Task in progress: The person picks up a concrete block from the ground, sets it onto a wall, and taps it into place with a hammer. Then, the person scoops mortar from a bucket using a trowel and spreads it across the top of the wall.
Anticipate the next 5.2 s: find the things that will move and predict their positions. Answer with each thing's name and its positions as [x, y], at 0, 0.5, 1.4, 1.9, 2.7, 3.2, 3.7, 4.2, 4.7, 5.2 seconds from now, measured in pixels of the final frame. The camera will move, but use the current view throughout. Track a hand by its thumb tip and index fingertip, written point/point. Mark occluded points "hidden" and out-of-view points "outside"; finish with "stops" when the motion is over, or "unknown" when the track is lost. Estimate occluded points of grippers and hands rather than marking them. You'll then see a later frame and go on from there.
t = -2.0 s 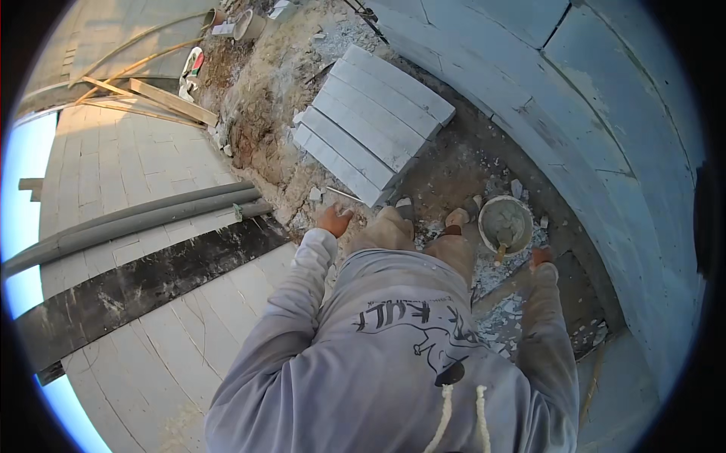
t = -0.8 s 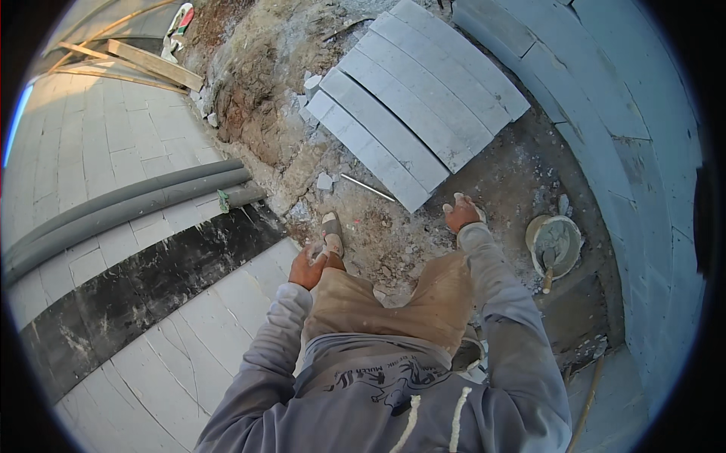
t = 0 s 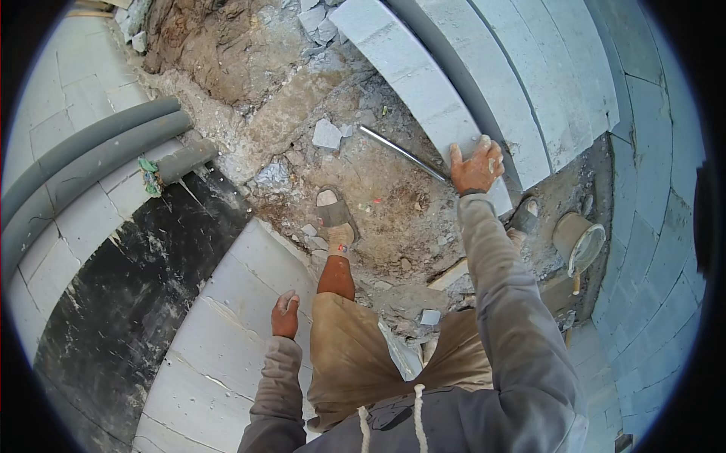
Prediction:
light grey concrete block with a brown stain: [420, 96] [381, 126] [381, 126] [381, 126] [391, 132] [415, 141] [408, 223] [581, 364] hidden hidden
left hand: [296, 298]/[293, 293] [319, 255]/[316, 250] [340, 244]/[346, 239] [265, 137]/[258, 139] [279, 48]/[288, 56] [293, 57]/[300, 64] [298, 131]/[302, 134] [252, 295]/[276, 259] unknown
right hand: [457, 150]/[486, 139] [423, 240]/[434, 226] [387, 190]/[391, 179] [457, 240]/[452, 243] [456, 218]/[444, 207] [493, 233]/[478, 224] [496, 259]/[489, 251] [654, 310]/[633, 293] [603, 448]/[623, 432] [630, 343]/[644, 328]

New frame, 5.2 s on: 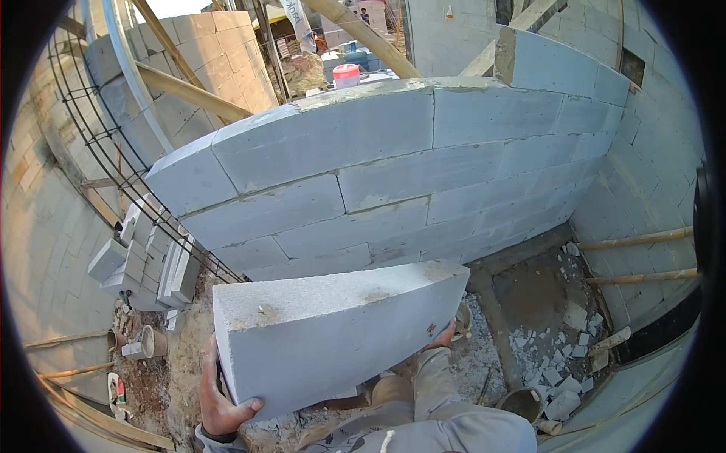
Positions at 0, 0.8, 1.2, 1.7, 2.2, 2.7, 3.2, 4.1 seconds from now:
light grey concrete block with a brown stain: [335, 336] [374, 91] [376, 56] [399, 58] [398, 57] [399, 61] [389, 65] [384, 64]
left hand: [263, 402]/[214, 338] [239, 181]/[226, 155] [249, 116]/[238, 99] [283, 100]/[273, 81] [284, 100]/[275, 83] [292, 101]/[285, 85] [286, 100]/[280, 88] [311, 102]/[296, 78]
right hand: [452, 318]/[440, 304] [535, 129]/[523, 130] [525, 78]/[514, 89] [520, 82]/[511, 94] [514, 82]/[506, 97] [514, 84]/[507, 99] [514, 83]/[508, 98] [525, 92]/[520, 103]

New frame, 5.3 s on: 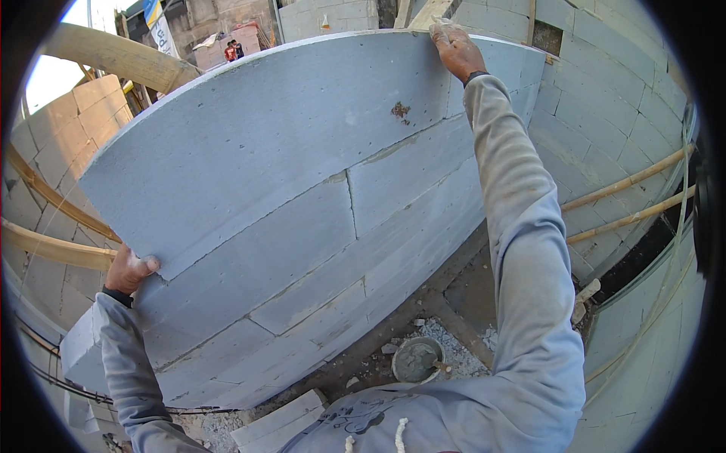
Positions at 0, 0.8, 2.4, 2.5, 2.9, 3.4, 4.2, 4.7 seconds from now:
light grey concrete block with a brown stain: [278, 136] [270, 141] [244, 159] [244, 157] [262, 145] [285, 128] [283, 130] [283, 137]
left hand: [153, 264]/[146, 229] [139, 287]/[129, 249] [172, 287]/[154, 239] [173, 290]/[154, 243] [163, 303]/[140, 248] [155, 309]/[140, 256] [164, 293]/[148, 241] [163, 295]/[149, 240]

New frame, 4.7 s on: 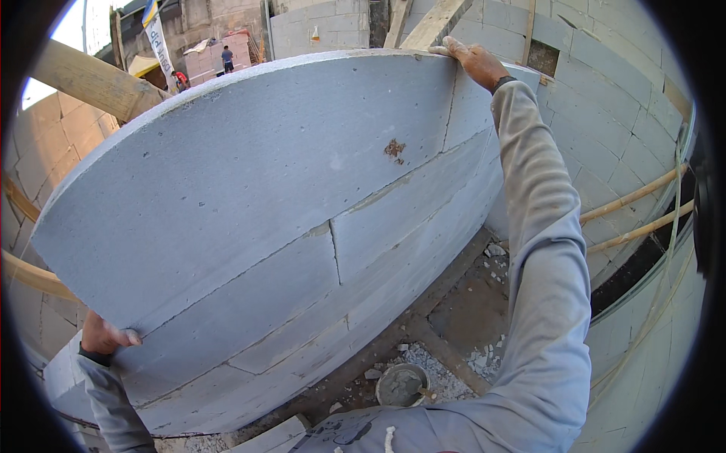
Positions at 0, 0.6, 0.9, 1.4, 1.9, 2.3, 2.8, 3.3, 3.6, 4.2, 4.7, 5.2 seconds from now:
light grey concrete block with a brown stain: [255, 181] [246, 178] [243, 175] [247, 176] [257, 174] [250, 145] [216, 176] [336, 172] [325, 194] [299, 206] [284, 203] [264, 210]
left hand: [136, 346]/[118, 281] [147, 341]/[122, 269] [145, 340]/[124, 268] [146, 342]/[127, 267] [138, 343]/[112, 260] [114, 291]/[104, 232] [141, 300]/[122, 235] [150, 328]/[122, 235] [156, 348]/[132, 244] [147, 339]/[135, 254] [149, 335]/[135, 252] [150, 342]/[130, 250]
right hand: [446, 38]/[448, 50] [449, 38]/[447, 43] [455, 40]/[461, 46] [448, 41]/[443, 45] [451, 47]/[444, 54] [453, 41]/[447, 45] [429, 18]/[431, 26] [408, 63]/[425, 73] [410, 65]/[428, 75] [400, 66]/[420, 72] [402, 69]/[418, 74] [393, 69]/[410, 72]

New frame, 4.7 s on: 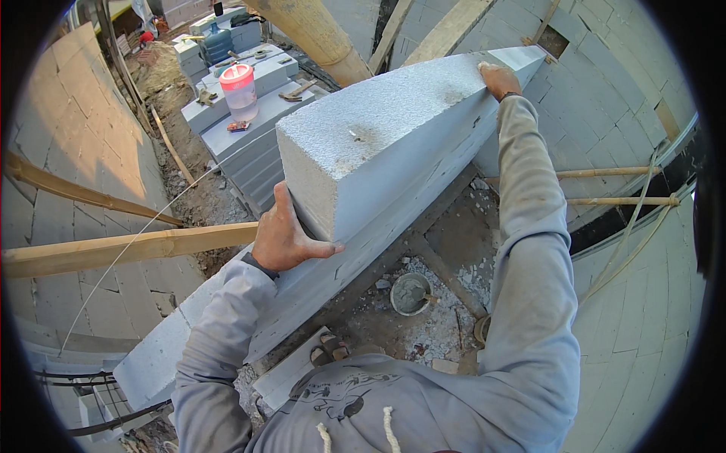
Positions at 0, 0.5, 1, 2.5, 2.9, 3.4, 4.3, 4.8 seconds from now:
light grey concrete block with a brown stain: [380, 138] [365, 142] [333, 161] hidden [414, 126] [414, 126] [394, 129] [387, 130]
mortar-stained claw hammer: hidden hidden hidden [453, 325] [444, 338] [462, 289] [523, 184] [592, 116]
left hand: [338, 248]/[293, 181] [338, 253]/[290, 179] [323, 244]/[286, 197] [404, 325]/[395, 319] [419, 322]/[407, 317] [388, 292]/[366, 287] [331, 252]/[285, 181] [336, 246]/[289, 184]
right hand: [480, 65]/[484, 66] [478, 66]/[482, 65] [465, 244]/[465, 240] [451, 340]/[454, 340] [439, 342]/[438, 343] [460, 293]/[463, 294] [514, 217]/[508, 218] [585, 142]/[570, 144]

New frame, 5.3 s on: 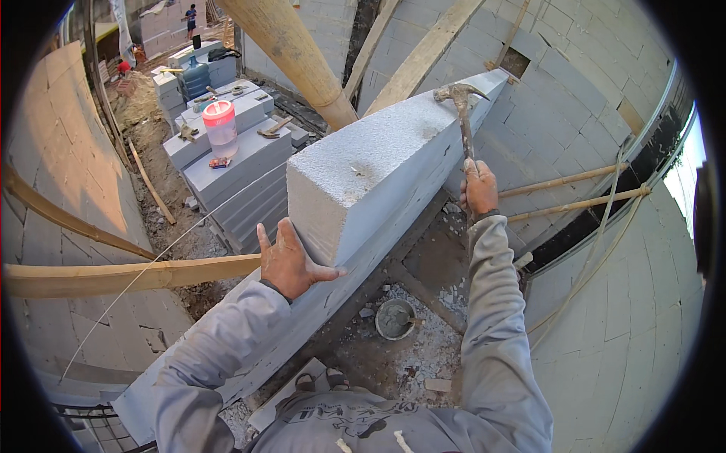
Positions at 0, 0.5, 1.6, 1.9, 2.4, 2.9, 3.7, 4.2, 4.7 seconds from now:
light grey concrete block with a brown stain: [369, 168] [374, 168] [372, 163] [383, 167] [385, 168] [385, 171] [386, 170] [385, 175] [394, 162]
mortar-stained claw hammer: [467, 147] [439, 230] [422, 233] [464, 231] [496, 133] [516, 114] [486, 136] [447, 191] [376, 263]
left hand: [341, 276]/[294, 225] [339, 271]/[294, 223] [339, 267]/[296, 225] [342, 268]/[299, 224] [346, 267]/[302, 221] [345, 268]/[301, 220] [350, 269]/[307, 221] [348, 269]/[305, 213] [351, 269]/[319, 211]
right hand: [468, 163]/[465, 176] [436, 234]/[421, 238] [422, 240]/[409, 246] [460, 238]/[448, 245] [496, 156]/[503, 168] [503, 135]/[510, 150] [494, 155]/[504, 167] [456, 232]/[479, 224] [406, 282]/[426, 265]

